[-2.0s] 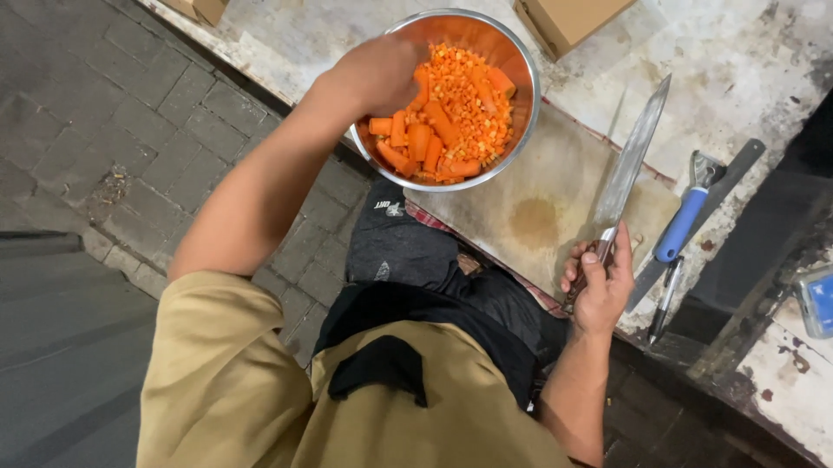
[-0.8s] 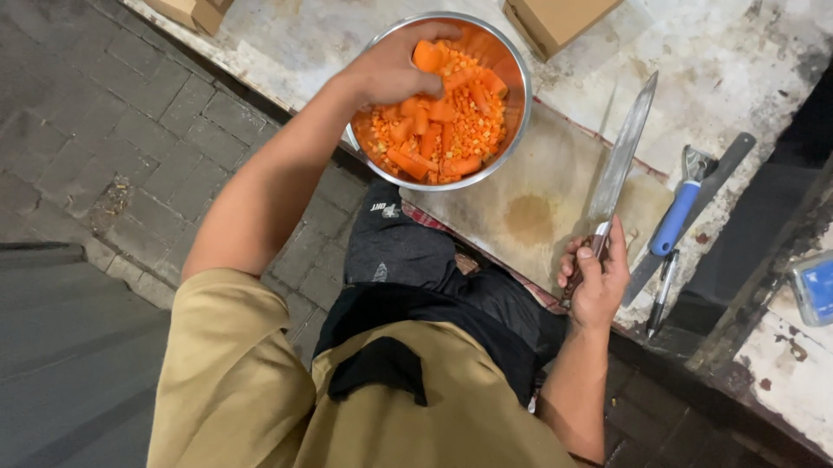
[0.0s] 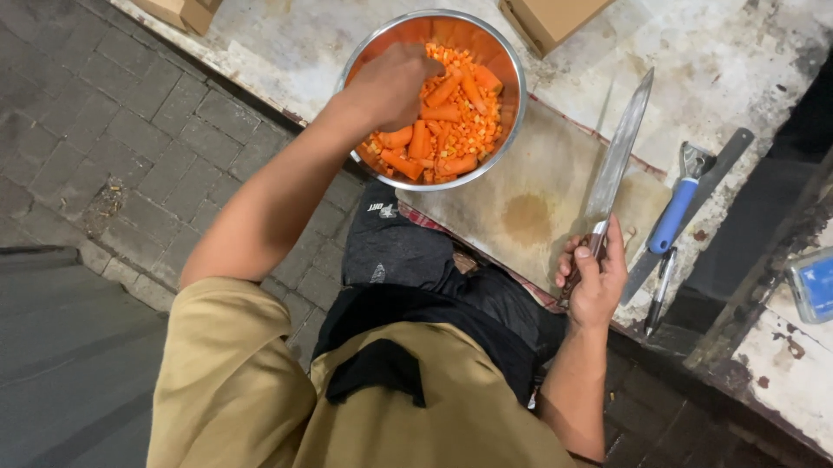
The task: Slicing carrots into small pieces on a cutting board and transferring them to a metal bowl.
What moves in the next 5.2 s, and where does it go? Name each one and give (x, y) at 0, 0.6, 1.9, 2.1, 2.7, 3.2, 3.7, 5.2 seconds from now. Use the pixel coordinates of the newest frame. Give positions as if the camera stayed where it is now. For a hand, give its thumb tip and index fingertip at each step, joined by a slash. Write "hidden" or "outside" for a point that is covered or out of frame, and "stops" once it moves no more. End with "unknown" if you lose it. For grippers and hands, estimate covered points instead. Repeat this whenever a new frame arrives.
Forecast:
large kitchen knife: (613, 173) (688, 217) (561, 231) (555, 235) (548, 227) (570, 210) (567, 237) (564, 247)
carrot piece: hidden hidden (579, 225) (580, 219) (578, 210) (580, 220) (579, 225) (568, 237)
left hand: (398, 88)/(441, 67) (454, 66)/(472, 42) (570, 226)/(574, 228) (569, 223)/(573, 227) (567, 213)/(572, 222) (570, 222)/(573, 224) (567, 230)/(567, 230) (559, 232)/(562, 231)
right hand: (582, 248)/(614, 215) (597, 269)/(617, 255) (570, 315)/(577, 274) (573, 319)/(573, 279) (570, 308)/(567, 261) (579, 287)/(583, 244) (581, 323)/(582, 279) (575, 336)/(580, 287)

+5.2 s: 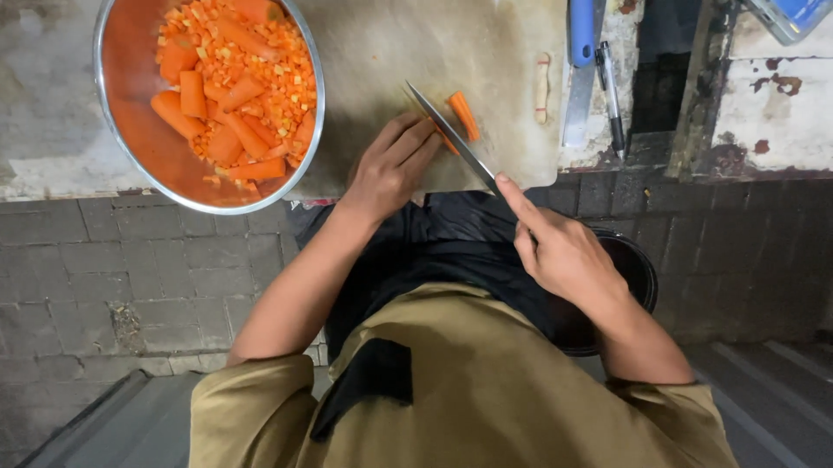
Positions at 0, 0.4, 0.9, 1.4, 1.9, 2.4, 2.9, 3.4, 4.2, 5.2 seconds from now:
large kitchen knife: (462, 146) (461, 142) (456, 136) (452, 144) (524, 136) (493, 130) (474, 131) (466, 128) (444, 125) (537, 106)
carrot piece: (448, 143) (450, 140) (448, 134) (446, 148) (445, 133) (453, 110) (439, 150) (444, 136) (439, 132) (458, 144)
carrot slice: (459, 118) (459, 118) (459, 118) (459, 118) (459, 118) (467, 116) (491, 95) stops
left hand: (432, 148)/(441, 137) (433, 141)/(442, 131) (430, 136)/(441, 126) (434, 152)/(440, 141) (439, 136)/(445, 125) (455, 121)/(455, 119) (428, 140)/(431, 150) (433, 134)/(434, 137) (422, 126)/(443, 117) (448, 144)/(455, 120)
right hand: (526, 229)/(502, 178) (531, 221)/(502, 173) (527, 211)/(494, 164) (514, 216)/(486, 161) (548, 218)/(547, 161) (528, 213)/(524, 155) (520, 209)/(504, 150) (512, 208)/(493, 148) (500, 209)/(476, 152) (542, 198)/(562, 139)

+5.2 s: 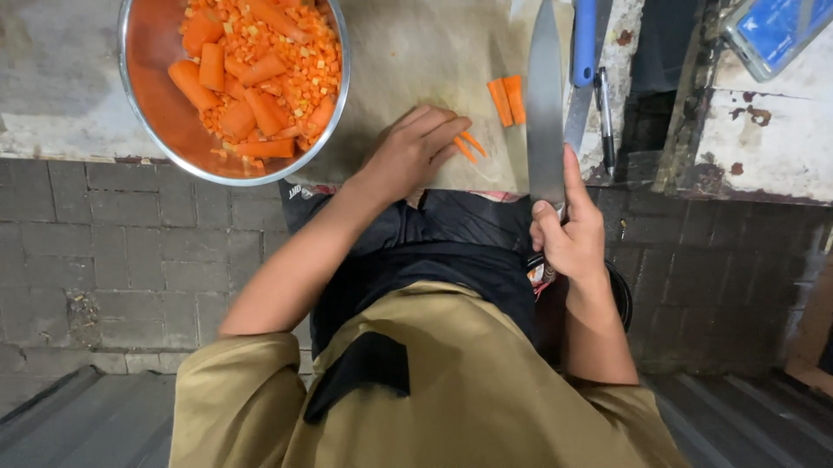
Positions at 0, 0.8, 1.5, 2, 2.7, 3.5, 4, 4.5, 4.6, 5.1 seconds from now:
large kitchen knife: (545, 117) (567, 121) (506, 129) (496, 127) (490, 117) (482, 101) (551, 107) (555, 108) (554, 109) (530, 113)
carrot piece: (469, 146) (412, 58) stops
carrot slice: (500, 103) (500, 103) (486, 129) (484, 131) (480, 134) (485, 122) (483, 127) (486, 132) (485, 131) (419, 84)
left hand: (461, 142)/(470, 121) (462, 88)/(495, 73) (487, 125)/(484, 123) (482, 119)/(490, 116) (478, 115)/(477, 119) (477, 107)/(480, 110) (473, 114)/(497, 92) (463, 114)/(497, 102) (473, 118)/(483, 118) (408, 100)/(412, 76)
right hand: (542, 203)/(566, 149) (555, 206)/(590, 152) (532, 212)/(529, 156) (524, 217)/(520, 161) (512, 204)/(511, 140) (505, 189)/(498, 129) (546, 194)/(576, 138) (544, 198)/(580, 142) (544, 196)/(579, 142) (531, 201)/(557, 145)

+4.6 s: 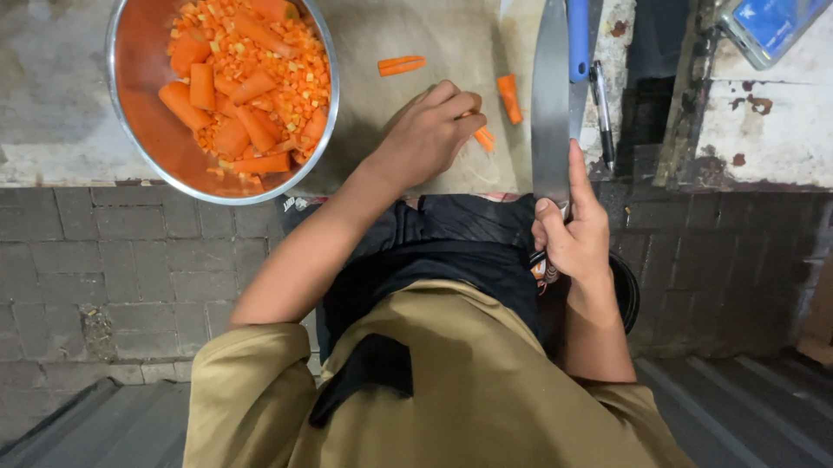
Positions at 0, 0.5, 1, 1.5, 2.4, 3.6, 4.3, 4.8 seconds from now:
large kitchen knife: (551, 110) (526, 115) (520, 119) (509, 121) (478, 133) (442, 96) (436, 91) (436, 88)
carrot piece: (401, 65) (401, 65) (401, 65) (408, 64) (450, 142) (447, 136) (444, 134) (427, 141)
carrot slice: (482, 134) (412, 91) (412, 81) (426, 104) hidden hidden hidden hidden
left hand: (468, 123)/(479, 122) (401, 109)/(404, 85) (379, 105)/(399, 87) (417, 114)/(408, 56) (452, 154)/(452, 129) (443, 146)/(450, 143) (444, 151)/(453, 140) (381, 379)/(410, 369)
right hand: (544, 199)/(578, 142) (532, 204)/(555, 147) (530, 208)/(550, 152) (523, 208)/(538, 151) (516, 216)/(504, 164) (480, 187)/(471, 123) (470, 188)/(465, 123) (473, 175)/(464, 96)

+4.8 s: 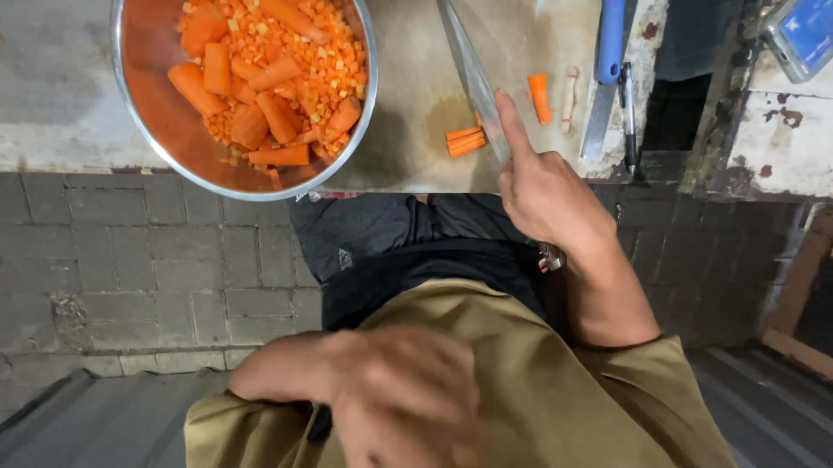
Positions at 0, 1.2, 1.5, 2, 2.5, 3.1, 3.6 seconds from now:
large kitchen knife: (476, 85) (473, 94) (468, 88) (470, 83) (460, 78) (459, 87) (457, 75)
left hand: (450, 401)/(470, 387) (469, 195)/(465, 182) (465, 154)/(465, 134) (465, 144)/(466, 134) stops
right hand: (509, 178)/(504, 94) (504, 199)/(502, 123) (494, 195)/(498, 121) (497, 183)/(492, 102) (484, 177)/(482, 101) (486, 190)/(485, 115) (479, 170)/(479, 89)

